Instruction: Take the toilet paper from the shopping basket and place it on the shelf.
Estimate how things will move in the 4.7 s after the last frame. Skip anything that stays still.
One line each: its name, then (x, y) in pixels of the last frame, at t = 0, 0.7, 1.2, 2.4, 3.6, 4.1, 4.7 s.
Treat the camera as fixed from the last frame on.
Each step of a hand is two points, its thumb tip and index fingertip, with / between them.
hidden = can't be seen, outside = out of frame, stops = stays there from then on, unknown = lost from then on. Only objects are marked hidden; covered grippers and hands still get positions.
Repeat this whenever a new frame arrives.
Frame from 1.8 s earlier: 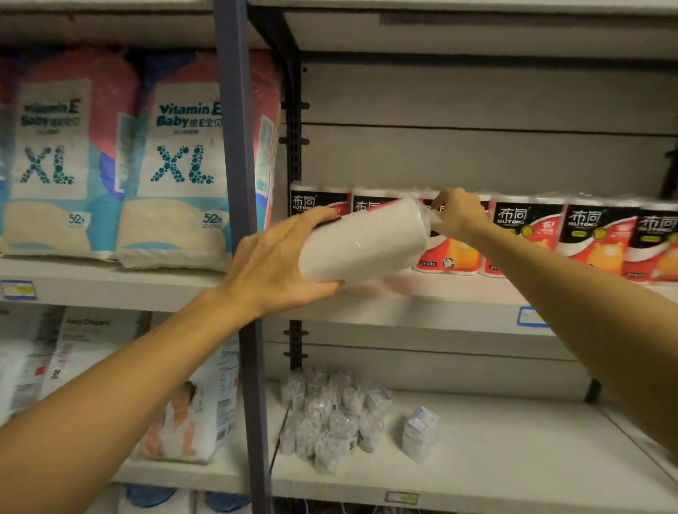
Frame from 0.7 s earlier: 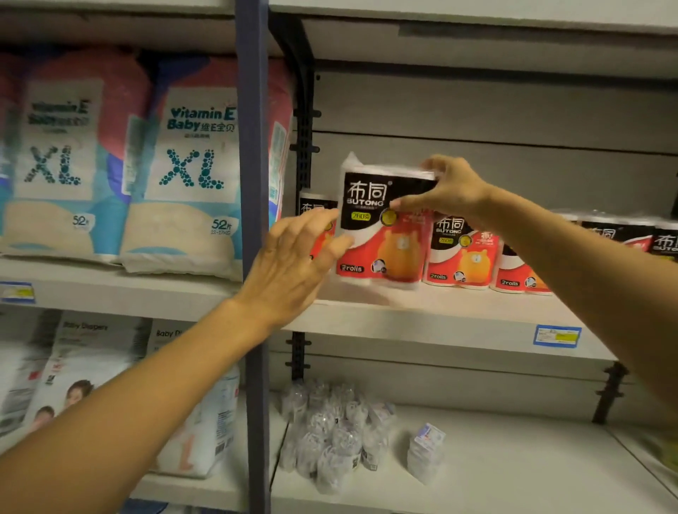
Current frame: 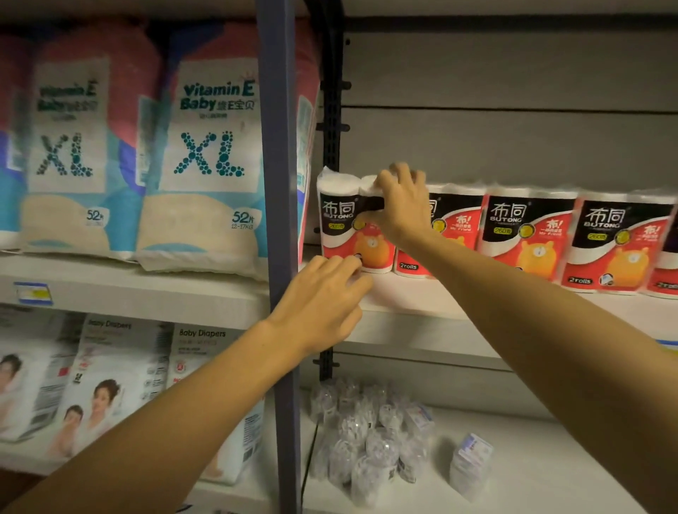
left hand: (348, 304)/(352, 291) (358, 296)/(359, 285) (505, 343)/(500, 333) outside outside outside outside
right hand: (359, 214)/(379, 184) (384, 225)/(385, 205) (541, 281)/(547, 279) outside outside outside outside

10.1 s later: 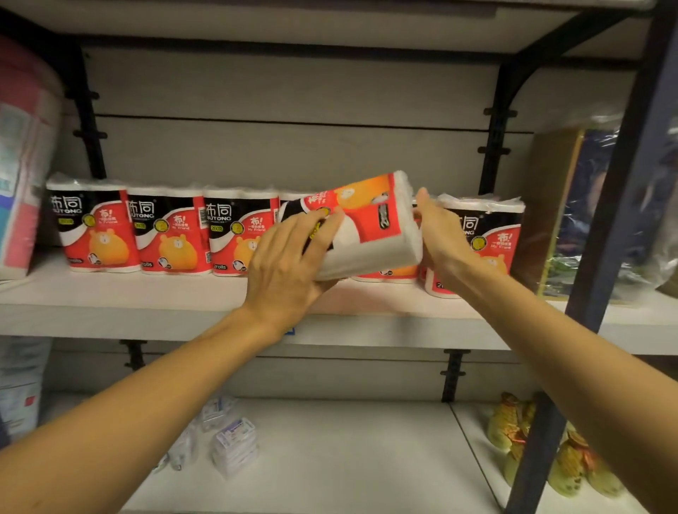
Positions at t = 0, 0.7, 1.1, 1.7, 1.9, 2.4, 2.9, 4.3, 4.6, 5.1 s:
red and black two-roll toilet paper pack: (350, 228) (354, 246) (379, 239) (392, 241) (396, 243) (396, 243) (391, 247) hidden hidden hidden
left hand: (343, 260)/(333, 209) (323, 234)/(350, 233) (303, 226)/(359, 215) (291, 273)/(324, 240) (287, 283)/(315, 245) (281, 308)/(302, 268) (292, 343)/(291, 332) outside outside outside
right hand: (417, 192)/(396, 214) (387, 254)/(389, 257) (386, 244)/(393, 231) (385, 247)/(417, 234) (395, 252)/(437, 203) (405, 259)/(392, 222) (345, 276)/(353, 271) outside outside outside

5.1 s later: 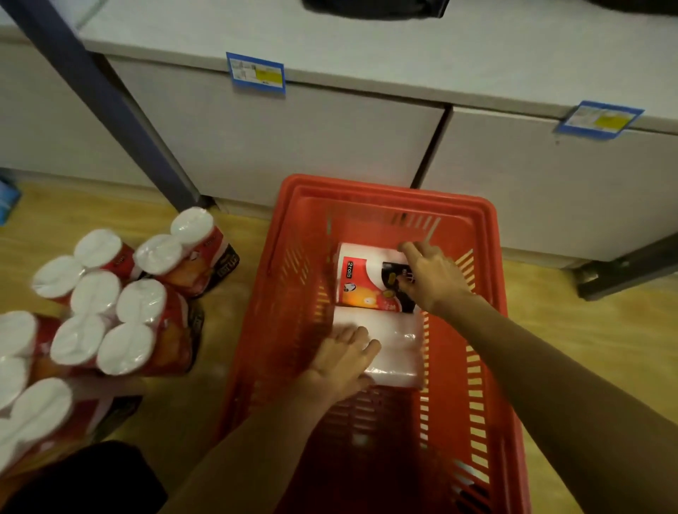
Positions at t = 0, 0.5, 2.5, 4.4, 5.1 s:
red and black two-roll toilet paper pack: (376, 279) (378, 283) outside hidden hidden
red and black two-roll toilet paper pack: (378, 347) (379, 348) outside hidden hidden
left hand: (375, 372)/(374, 338) (347, 382)/(372, 345) (329, 144)/(399, 63) unknown
right hand: (398, 277)/(401, 248) (394, 296)/(403, 248) outside unknown

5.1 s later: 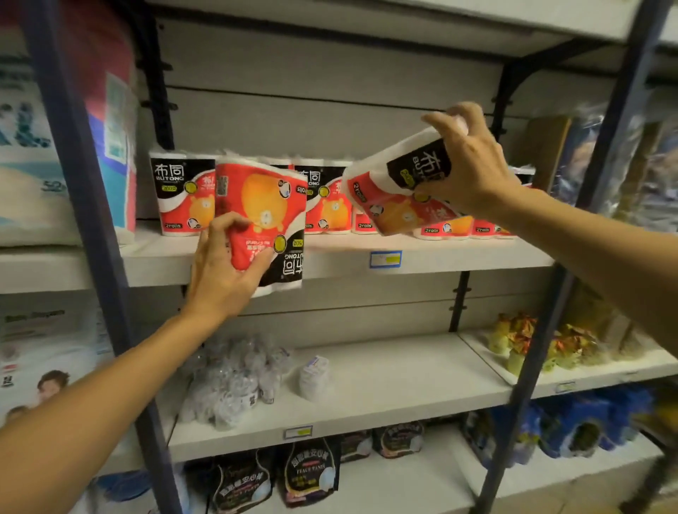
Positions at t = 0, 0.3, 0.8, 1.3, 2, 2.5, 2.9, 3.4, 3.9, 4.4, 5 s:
red and black two-roll toilet paper pack: (408, 182) (434, 160) (403, 196) stops
red and black two-roll toilet paper pack: (262, 223) (291, 203) (306, 193) (325, 186) (325, 147) (343, 132) (330, 180) (333, 197) (332, 198) (338, 195) (338, 195)
left hand: (272, 252)/(245, 221) (303, 219)/(274, 197) (314, 204)/(290, 182) (329, 191)/(305, 168) (340, 157)/(308, 149) (344, 192)/(335, 185) (303, 212)/(300, 210) (289, 217)/(287, 214) (301, 214)/(300, 213) (324, 226)/(322, 224) (330, 258)/(327, 258)
right hand: (424, 183)/(428, 117) (424, 160)/(434, 99) (397, 194)/(382, 159) (393, 194)/(384, 156) (352, 154)/(331, 183) (357, 134)/(387, 121) (328, 166)/(323, 139) (337, 178)/(331, 156) (334, 187)/(326, 153) (353, 218)/(355, 210) (348, 237)/(347, 236)

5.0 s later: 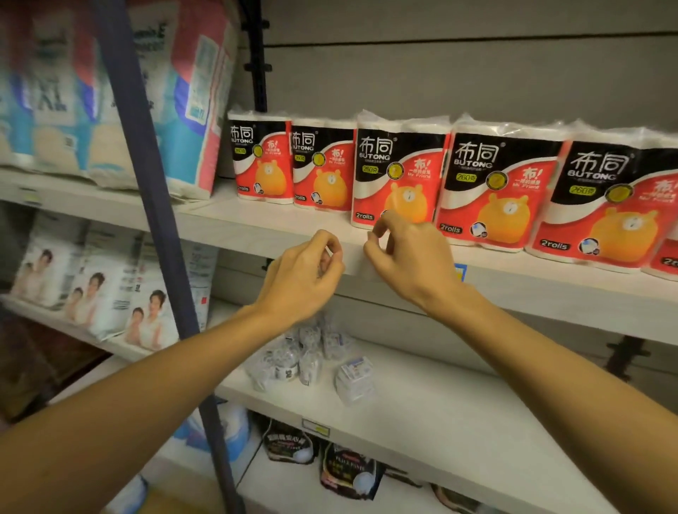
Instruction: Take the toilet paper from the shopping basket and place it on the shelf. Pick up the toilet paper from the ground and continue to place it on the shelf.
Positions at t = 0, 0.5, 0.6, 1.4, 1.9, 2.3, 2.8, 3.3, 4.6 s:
left hand: (339, 255)/(337, 253) (195, 273)/(196, 274) (158, 285)/(159, 285) (77, 472)/(78, 474) outside outside outside outside outside
right hand: (369, 231)/(374, 230) (242, 251)/(253, 249) (208, 265)/(223, 262) (154, 441)/(167, 441) outside outside outside outside outside

